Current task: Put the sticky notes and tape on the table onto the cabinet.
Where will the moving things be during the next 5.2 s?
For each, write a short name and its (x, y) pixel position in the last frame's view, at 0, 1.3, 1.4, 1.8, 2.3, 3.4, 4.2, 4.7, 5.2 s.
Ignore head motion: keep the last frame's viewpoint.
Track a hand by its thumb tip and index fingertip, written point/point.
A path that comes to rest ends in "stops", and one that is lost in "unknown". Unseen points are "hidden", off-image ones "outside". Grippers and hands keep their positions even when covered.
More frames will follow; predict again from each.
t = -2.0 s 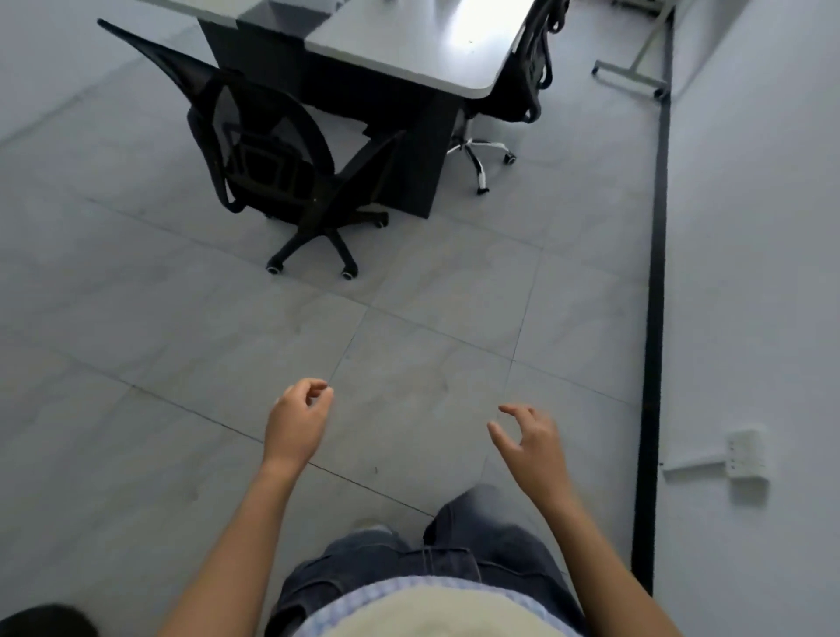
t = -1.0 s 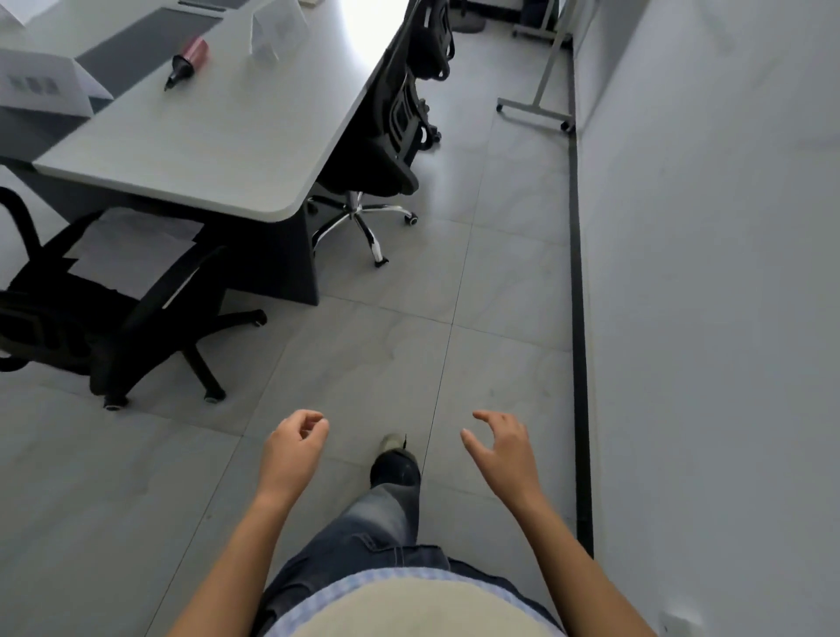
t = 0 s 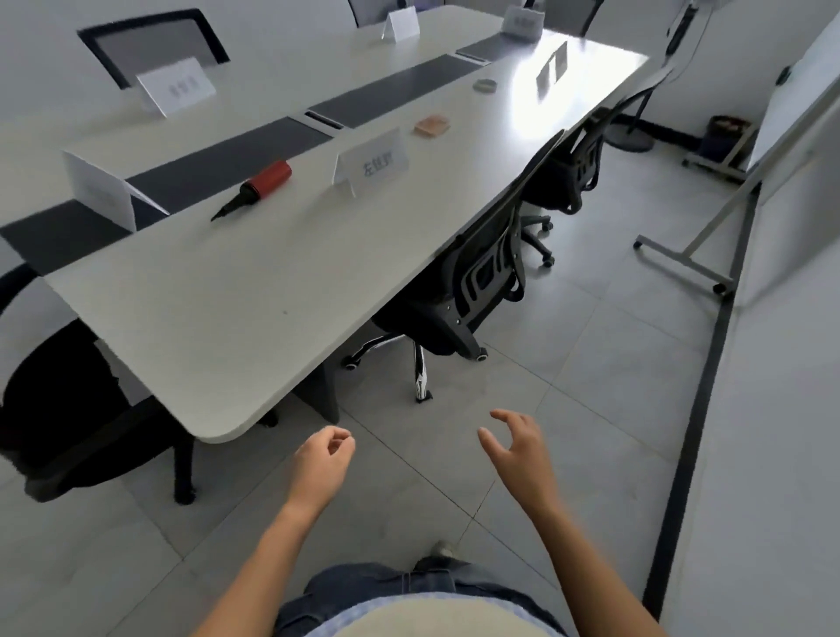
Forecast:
pink spiral notepad: (432, 126) (432, 126) (432, 126) (432, 126) (432, 126) (432, 126) (452, 128) (493, 112) (524, 123)
white tape roll: (486, 85) (486, 85) (486, 85) (486, 85) (486, 85) (486, 85) (488, 105) (512, 105) (534, 100)
left hand: (349, 437)/(353, 439) (419, 162)/(420, 165) (447, 143)/(448, 147) (537, 116)/(535, 120) (497, 115)/(493, 120) (453, 130)/(431, 119) (467, 126)/(442, 125) (499, 93)/(474, 113) (526, 105)/(513, 123)
right hand: (479, 427)/(489, 408) (516, 179)/(518, 170) (536, 168)/(537, 160) (616, 148)/(617, 143) (580, 125)/(578, 124) (496, 90)/(490, 87) (494, 108)/(491, 112) (517, 108)/(517, 113) (540, 110)/(546, 102)

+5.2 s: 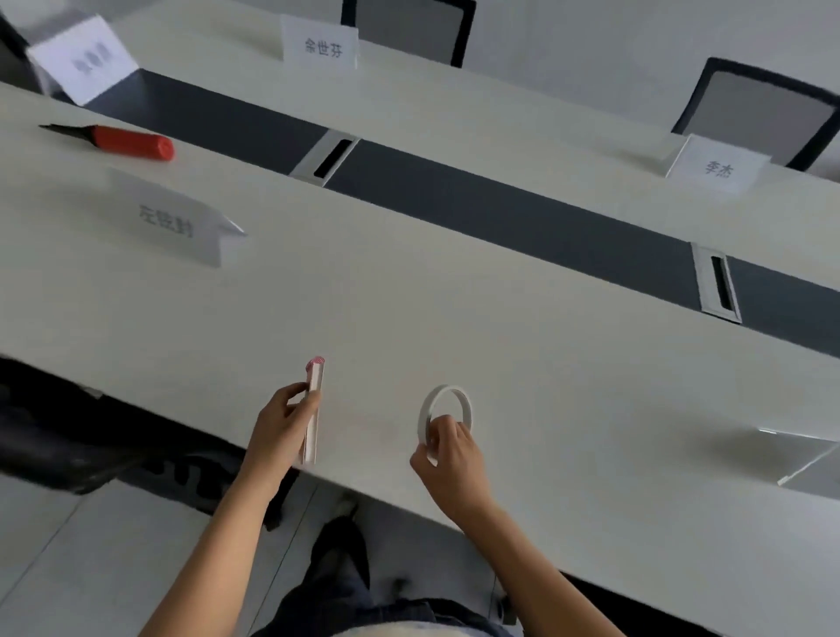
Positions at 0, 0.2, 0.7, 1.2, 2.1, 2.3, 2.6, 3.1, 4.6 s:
pink spiral notepad: (312, 408) (276, 522) outside outside outside outside outside outside outside
white tape roll: (445, 418) (416, 476) outside outside outside outside outside outside outside
left hand: (320, 389)/(318, 387) (270, 498)/(287, 506) outside outside outside outside outside outside outside
right hand: (416, 441)/(431, 446) (391, 509)/(403, 507) outside outside outside outside outside outside outside

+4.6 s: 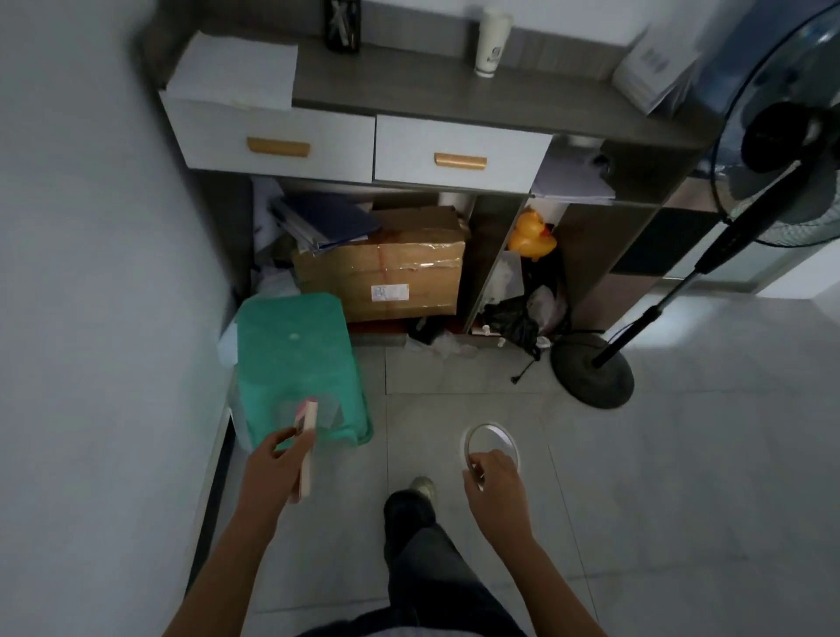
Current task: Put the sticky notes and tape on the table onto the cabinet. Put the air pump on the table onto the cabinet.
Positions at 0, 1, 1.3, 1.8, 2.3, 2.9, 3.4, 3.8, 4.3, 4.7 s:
pink spiral notepad: (304, 449) (348, 68) (335, 47) (328, 49) (333, 35) hidden hidden hidden hidden hidden
white tape roll: (490, 452) (451, 62) (405, 61) (381, 49) (383, 40) hidden hidden hidden hidden hidden
left hand: (310, 429)/(303, 425) (352, 73)/(334, 69) (345, 60)/(315, 50) (338, 60)/(313, 58) (383, 78)/(372, 80) (506, 149)/(506, 164) (525, 324)/(522, 331) (625, 454)/(607, 455) outside outside
right hand: (467, 464)/(468, 459) (444, 98)/(441, 93) (407, 99)/(402, 92) (390, 83)/(381, 82) (416, 72)/(426, 61) (533, 240)/(555, 242) (579, 398)/(595, 413) outside outside outside

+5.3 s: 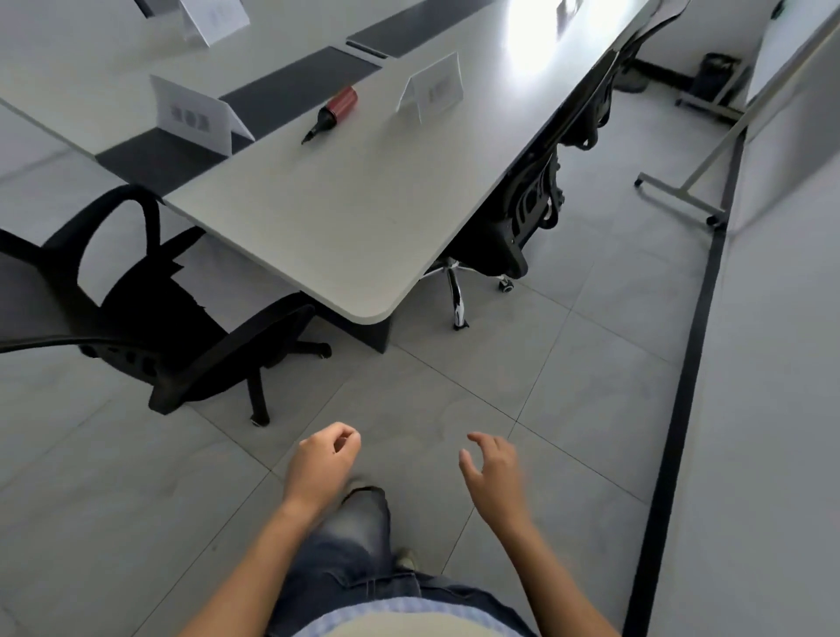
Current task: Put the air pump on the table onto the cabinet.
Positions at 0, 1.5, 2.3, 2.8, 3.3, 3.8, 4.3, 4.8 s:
red and black air pump: (332, 113) (332, 113) (335, 125) (367, 163) (438, 292) (454, 389) (355, 482) outside
left hand: (354, 434)/(359, 449) (336, 236)/(319, 232) (334, 239)/(311, 235) (366, 219)/(338, 247) (503, 424)/(485, 447) (557, 487)/(546, 509) (479, 559)/(471, 582) outside
right hand: (461, 448)/(468, 431) (345, 116)/(326, 91) (344, 131)/(331, 119) (382, 170)/(363, 156) (456, 298)/(421, 287) (470, 384)/(430, 386) (377, 467)/(331, 479) outside

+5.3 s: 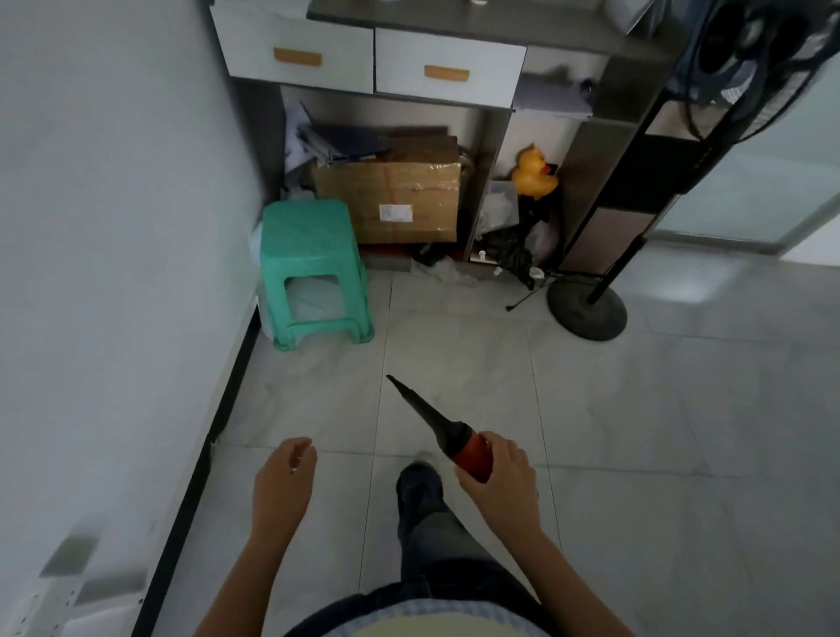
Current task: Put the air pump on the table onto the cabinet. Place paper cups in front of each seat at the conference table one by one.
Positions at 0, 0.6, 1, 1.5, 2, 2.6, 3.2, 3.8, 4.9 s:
red and black air pump: (458, 443) (444, 257) (427, 167) (444, 38) (410, 22) (406, 25) stops
left hand: (307, 447)/(310, 439) (344, 258)/(343, 260) (331, 133)/(330, 138) (352, 50)/(351, 54) outside/(372, 11) outside/(366, 17) (378, 15)/(367, 22) outside outside
right hand: (453, 464)/(478, 432) (445, 251)/(458, 236) (425, 156)/(437, 143) (438, 28)/(452, 9) (413, 3)/outside (404, 14)/outside (419, 5)/outside outside outside

